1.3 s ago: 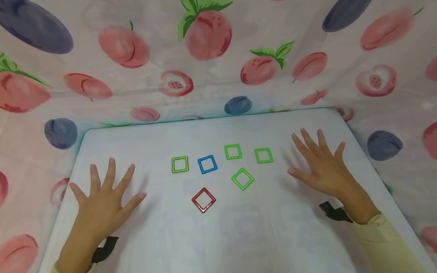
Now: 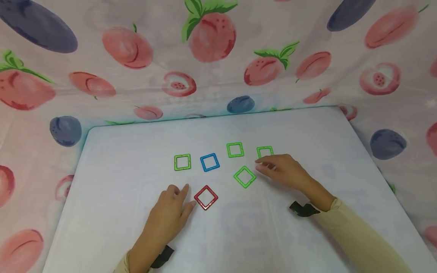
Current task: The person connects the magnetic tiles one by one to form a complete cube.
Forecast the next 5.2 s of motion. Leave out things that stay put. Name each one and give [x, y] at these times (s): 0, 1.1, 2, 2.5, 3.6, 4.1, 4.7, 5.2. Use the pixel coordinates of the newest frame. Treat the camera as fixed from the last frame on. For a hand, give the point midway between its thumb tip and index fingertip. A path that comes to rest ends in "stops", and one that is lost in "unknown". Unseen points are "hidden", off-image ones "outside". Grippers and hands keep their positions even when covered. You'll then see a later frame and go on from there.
red square magnetic tile: [206, 197] [221, 194] [222, 194] [220, 196] [221, 192] stops
green square magnetic tile: [244, 177] [245, 179] [249, 179] [246, 176] [238, 178] [235, 181] stops
left hand: [193, 194] [219, 194] [218, 192] stops
right hand: [257, 166] [251, 175] [253, 174] [252, 177] [242, 180] [239, 182] stops

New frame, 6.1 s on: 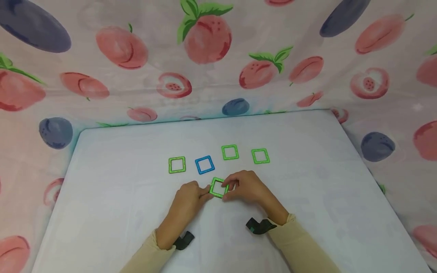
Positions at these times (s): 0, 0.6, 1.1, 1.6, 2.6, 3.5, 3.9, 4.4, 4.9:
red square magnetic tile: [218, 189] [222, 188] [221, 196] [226, 199] [221, 198] [220, 197] [220, 194] [217, 188] [216, 190]
green square magnetic tile: [218, 187] [222, 188] [223, 183] [221, 182] [225, 182] [223, 182] [221, 180] [215, 178] [212, 178]
left hand: [212, 193] [212, 193] [213, 193] [216, 195] [216, 197] [215, 196] [216, 193] [209, 178] [209, 181]
right hand: [224, 193] [226, 198] [225, 195] [224, 187] [230, 182] [228, 183] [226, 179] [218, 176] [219, 172]

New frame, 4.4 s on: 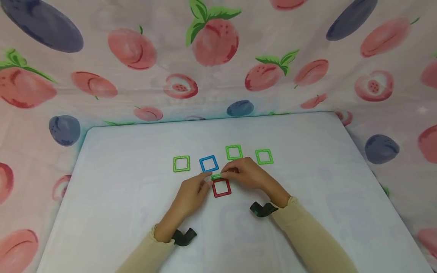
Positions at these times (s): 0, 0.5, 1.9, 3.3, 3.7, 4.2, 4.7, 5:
green square magnetic tile: [219, 177] [216, 178] [218, 178] [215, 176] [215, 176] [210, 181] stops
green square magnetic tile: [264, 156] [264, 156] [264, 161] [226, 175] [226, 175] [221, 174] stops
right hand: [223, 176] [223, 172] [264, 158] [229, 179] [233, 179] [228, 175] stops

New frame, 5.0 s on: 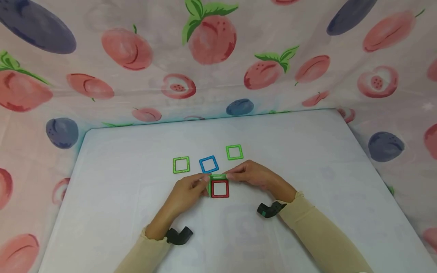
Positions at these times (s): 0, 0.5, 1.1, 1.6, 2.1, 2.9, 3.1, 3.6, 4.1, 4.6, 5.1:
green square magnetic tile: [234, 152] [234, 152] [235, 152] [236, 153] [244, 150] [239, 178] [236, 180] [229, 182] stops
right hand: [227, 177] [225, 178] [238, 148] [240, 153] [246, 150] [240, 180] [237, 183] [228, 184] [228, 183] [224, 173] [226, 176]

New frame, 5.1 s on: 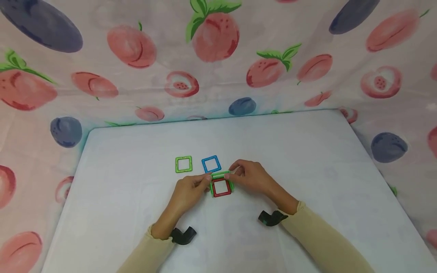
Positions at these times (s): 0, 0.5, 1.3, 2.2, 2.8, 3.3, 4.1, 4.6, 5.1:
green square magnetic tile: [212, 187] [220, 192] [225, 196] stops
green square magnetic tile: [220, 175] [218, 177] [214, 186] stops
green square magnetic tile: [231, 183] [230, 175] [221, 176] stops
blue square magnetic tile: [211, 165] [211, 165] [211, 165] [211, 165] [215, 164] [233, 163] [233, 181] stops
right hand: [229, 174] [229, 174] [221, 175] [223, 161] [219, 160] [237, 164] [236, 185] [232, 184] [232, 184]

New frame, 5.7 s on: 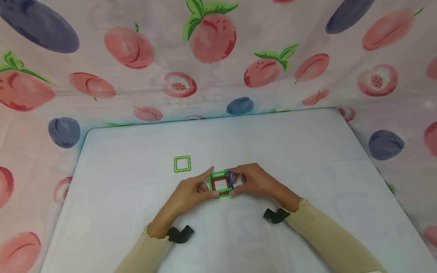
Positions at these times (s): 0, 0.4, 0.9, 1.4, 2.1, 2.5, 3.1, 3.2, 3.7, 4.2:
lime green square tile with red back: [182, 163] [182, 163] [182, 163] [182, 163] [181, 163] [201, 151] [233, 157] [235, 158] [231, 167] [222, 176]
right hand: [229, 183] [229, 182] [232, 177] [202, 152] [190, 159] [210, 152] [240, 158] [242, 161] [238, 179] [230, 188]

